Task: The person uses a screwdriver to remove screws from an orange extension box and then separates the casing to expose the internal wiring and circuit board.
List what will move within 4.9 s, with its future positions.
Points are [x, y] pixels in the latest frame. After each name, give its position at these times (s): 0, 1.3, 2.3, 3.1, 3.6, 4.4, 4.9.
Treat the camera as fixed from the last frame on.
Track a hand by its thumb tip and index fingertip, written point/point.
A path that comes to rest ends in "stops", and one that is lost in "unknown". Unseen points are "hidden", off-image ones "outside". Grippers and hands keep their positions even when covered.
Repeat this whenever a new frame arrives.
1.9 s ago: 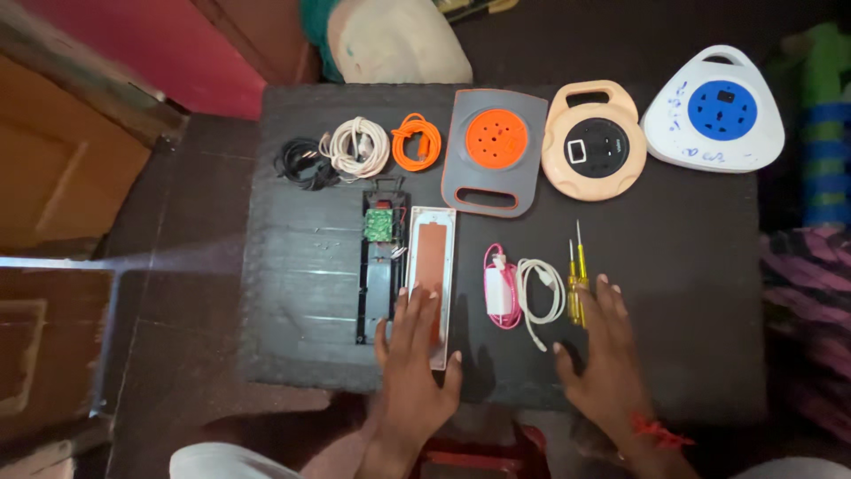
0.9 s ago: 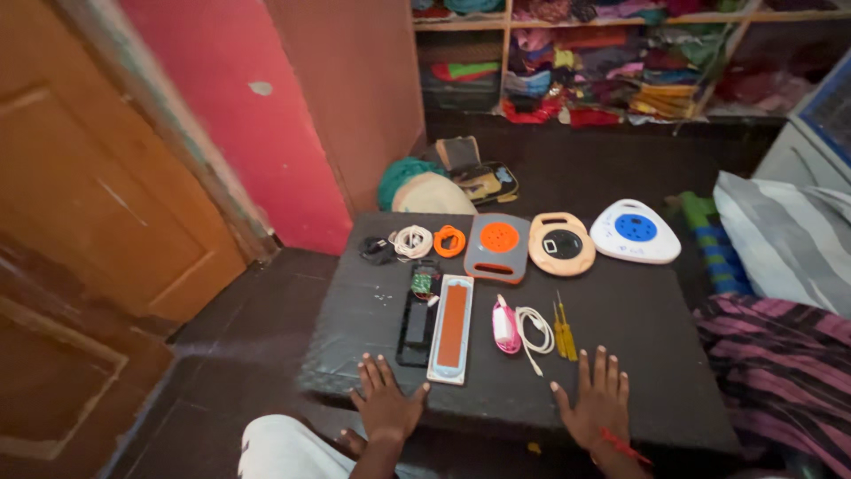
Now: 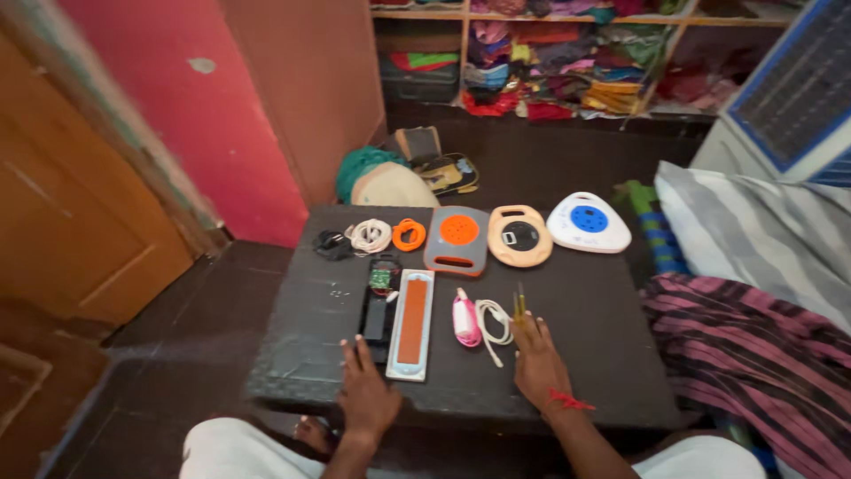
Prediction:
black casing with circuit board: [379, 309] [379, 309] [383, 300] [397, 316] [401, 319] [401, 319] [403, 328]
long white cover with orange panel: [411, 325] [409, 313] [421, 319] [442, 320] [442, 317] [445, 325] [479, 322]
white charger with pink cable: [464, 319] [464, 319] [500, 301] [524, 302] stops
white USB cable: [493, 325] [482, 312] [525, 293] [552, 301] stops
short yellow screwdriver: [516, 314] [567, 320] stops
long yellow screwdriver: [524, 310] [578, 319] stops
left hand: [392, 388]/[355, 338] [427, 339]/[410, 303] [408, 354]/[379, 317] [391, 324]/[375, 305] [358, 345]/[309, 317] [357, 347]/[317, 322] [390, 344]/[366, 311]
right hand: [520, 354]/[514, 323] [448, 339]/[475, 300] [491, 323]/[511, 287] [451, 331]/[468, 302] [432, 348]/[455, 312] [441, 365]/[455, 328] [486, 368]/[508, 339]

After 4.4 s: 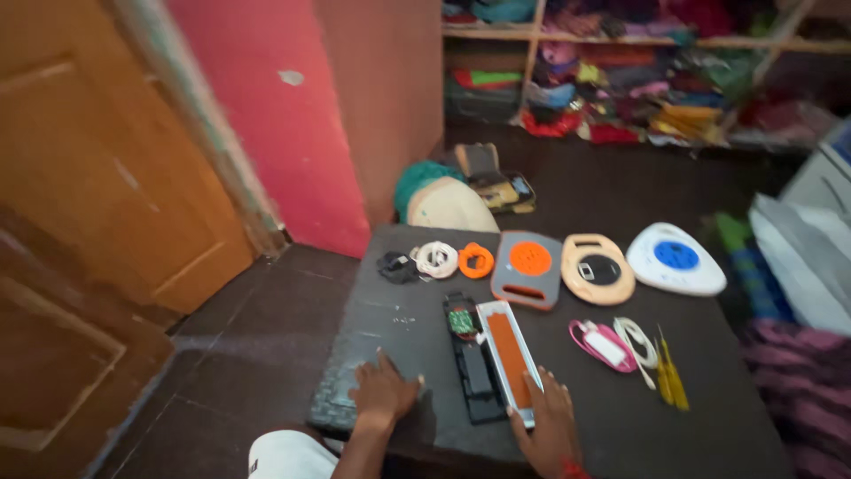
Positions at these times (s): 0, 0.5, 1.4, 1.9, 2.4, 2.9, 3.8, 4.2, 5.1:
long white cover with orange panel: [511, 361] [549, 362] [575, 375] [567, 370] [567, 370] [567, 370] [614, 361] [651, 364] [650, 367]
white charger with pink cable: [605, 346] [605, 346] [605, 346] [613, 350] [646, 339] [679, 331] [672, 332] stops
white USB cable: [636, 346] [636, 346] [636, 346] [636, 346] [670, 335] [700, 327] [694, 332] stops
short yellow screwdriver: [662, 374] [662, 374] [692, 367] [703, 380] [715, 394] stops
long yellow screwdriver: [675, 374] [675, 374] [702, 364] [726, 390] stops
left hand: [422, 381]/[380, 350] [458, 382]/[432, 343] [587, 405]/[580, 361] [644, 369]/[632, 326] [661, 356]/[658, 314] [670, 352]/[671, 299] [473, 381]/[461, 342] [477, 387]/[464, 346] [447, 363]/[436, 328]
right hand: [513, 410]/[529, 370] [565, 419]/[589, 387] [695, 392]/[704, 380] [684, 378]/[699, 351] [679, 365]/[682, 346] [694, 352]/[723, 313] [604, 396]/[612, 364] [636, 390]/[647, 362] [463, 397]/[460, 347]

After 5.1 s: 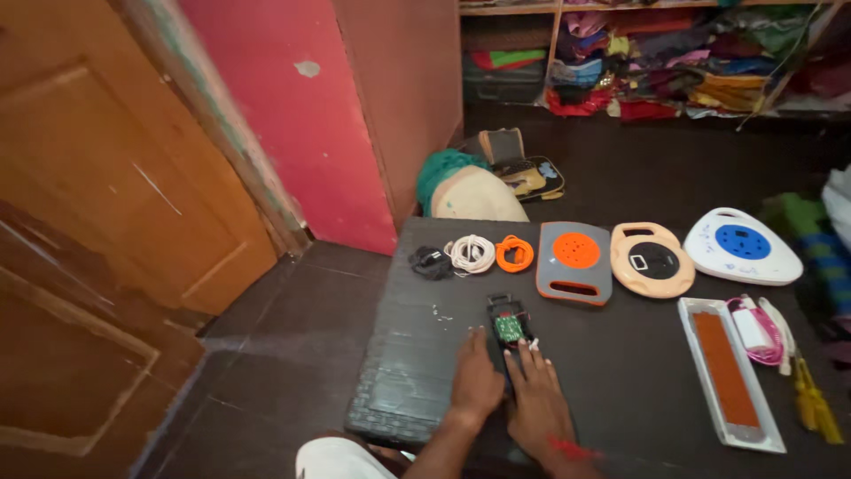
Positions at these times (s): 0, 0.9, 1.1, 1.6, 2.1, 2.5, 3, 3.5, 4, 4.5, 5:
grey and orange extension box: [574, 262] [574, 262] [574, 262] [569, 262] [546, 353] [529, 348] [535, 361] [533, 366] [529, 369] [527, 375] [531, 368]
coiled orange cable: [515, 254] [515, 254] [515, 254] [515, 254] [515, 254] [515, 254] [517, 254] [598, 355] [610, 407] [620, 398] [596, 318]
black casing with circuit board: [516, 346] [664, 356] [682, 373] stops
left hand: [491, 364]/[477, 327] [507, 387]/[485, 347] [509, 387]/[486, 353] [507, 386]/[485, 354] [530, 376]/[500, 332] [517, 379]/[500, 330] [518, 386]/[499, 333] [516, 399]/[487, 348] [514, 406]/[485, 359] [505, 413]/[485, 370] [504, 401]/[486, 350]
right hand: [512, 401]/[507, 347] [639, 398]/[654, 348] [585, 351]/[588, 309] [560, 322]/[562, 293] [543, 450]/[542, 400] [537, 375]/[541, 351] [517, 281]/[521, 267] [603, 391]/[610, 369] [607, 446]/[616, 419] [619, 430]/[619, 402] [590, 340]/[585, 331]

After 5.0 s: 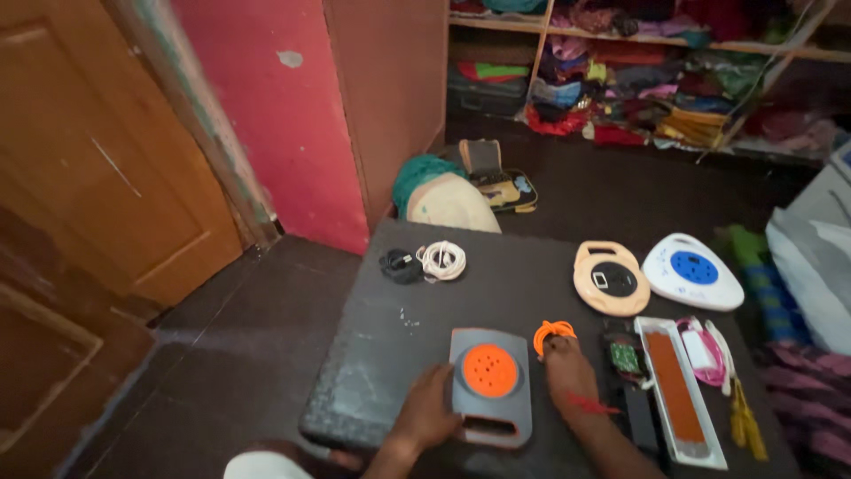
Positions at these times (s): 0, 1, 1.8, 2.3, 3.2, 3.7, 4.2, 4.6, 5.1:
grey and orange extension box: [489, 385] [498, 395] [503, 393] [512, 406] [527, 415] [534, 421] stops
coiled orange cable: [555, 338] [554, 285] stops
short yellow screwdriver: [737, 419] [737, 419] [737, 419] [737, 419] [737, 419] [737, 419] [737, 419] [737, 419] [752, 451]
long yellow screwdriver: [750, 422] [750, 422] [750, 422] [750, 422] [750, 422] [750, 422] [750, 422] [764, 424] [769, 446]
left hand: [459, 417]/[446, 364] [469, 408]/[456, 378] [450, 387]/[434, 372] [453, 370]/[466, 359] [475, 410]/[470, 404] [479, 419]/[460, 381] [495, 416]/[480, 373] [558, 452]/[556, 403] [556, 451]/[555, 400]
right hand: [547, 359]/[544, 350] outside/[533, 438] [545, 441]/[541, 387] [547, 446]/[542, 388] [573, 405]/[580, 406] [597, 406]/[602, 411] [771, 436]/[760, 427] [758, 430]/[768, 426] [735, 446]/[754, 473]

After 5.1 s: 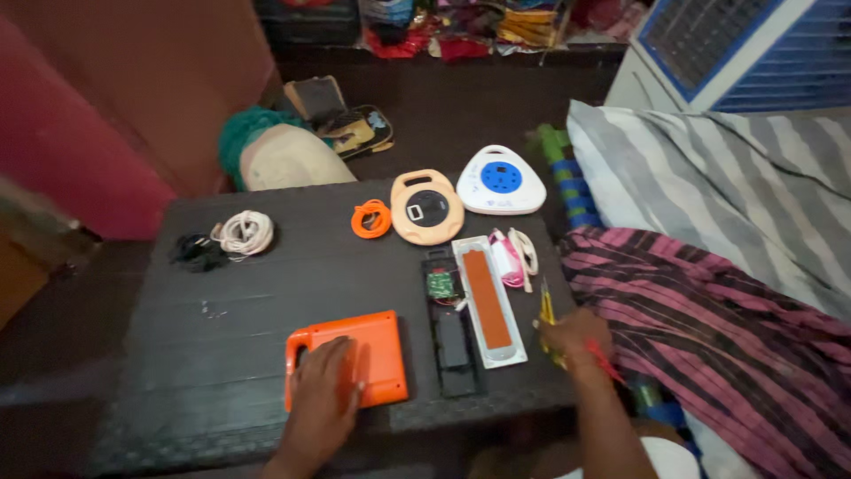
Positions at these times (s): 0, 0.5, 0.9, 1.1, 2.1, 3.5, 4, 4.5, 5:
short yellow screwdriver: [544, 323] [551, 318] [407, 327] [278, 382] [171, 380] [153, 400] stops
long yellow screwdriver: [552, 317] [561, 311] [419, 322] [300, 376] [205, 385] [335, 351] [315, 353] [303, 363] [301, 364]
left hand: [358, 387]/[348, 342] [328, 384]/[309, 338] [288, 380]/[277, 358] [262, 376]/[270, 376] [185, 375]/[177, 371] [311, 377]/[322, 387] [318, 387]/[307, 403] [320, 402]/[301, 412] [322, 403]/[302, 409]
right hand: [533, 323]/[550, 340] [542, 324]/[559, 330] [411, 335]/[425, 333] [295, 392]/[307, 381] [204, 402]/[216, 380] [334, 356]/[336, 343] [310, 356]/[316, 345] [300, 365]/[308, 341] [297, 367]/[309, 329]

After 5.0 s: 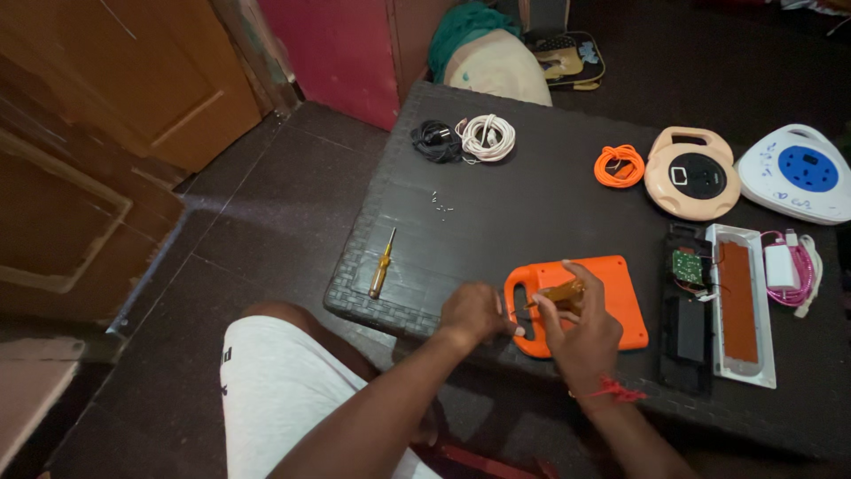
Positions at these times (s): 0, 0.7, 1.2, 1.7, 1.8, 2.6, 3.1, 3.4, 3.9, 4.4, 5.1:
long yellow screwdriver: [555, 295] [553, 293] [550, 293] [550, 293] [550, 293] [531, 291] [536, 292] [529, 291] [530, 293] [529, 295] [536, 291]
left hand: [521, 334]/[497, 330] [510, 320]/[521, 264] [509, 318]/[525, 261] [510, 319]/[526, 260] [509, 320]/[524, 261] [505, 318]/[521, 264] [509, 311]/[525, 261] [510, 315]/[523, 265] [510, 325]/[504, 250] [507, 325]/[512, 262] [514, 291]/[517, 273]
right hand: [538, 295]/[567, 262] [544, 294]/[574, 252] [541, 294]/[569, 255] [539, 295]/[566, 256] [539, 295]/[565, 256] [539, 279]/[537, 253] [544, 284]/[541, 256] [543, 287]/[527, 260] [536, 290]/[529, 267] [527, 298]/[528, 272] [555, 284]/[541, 257]

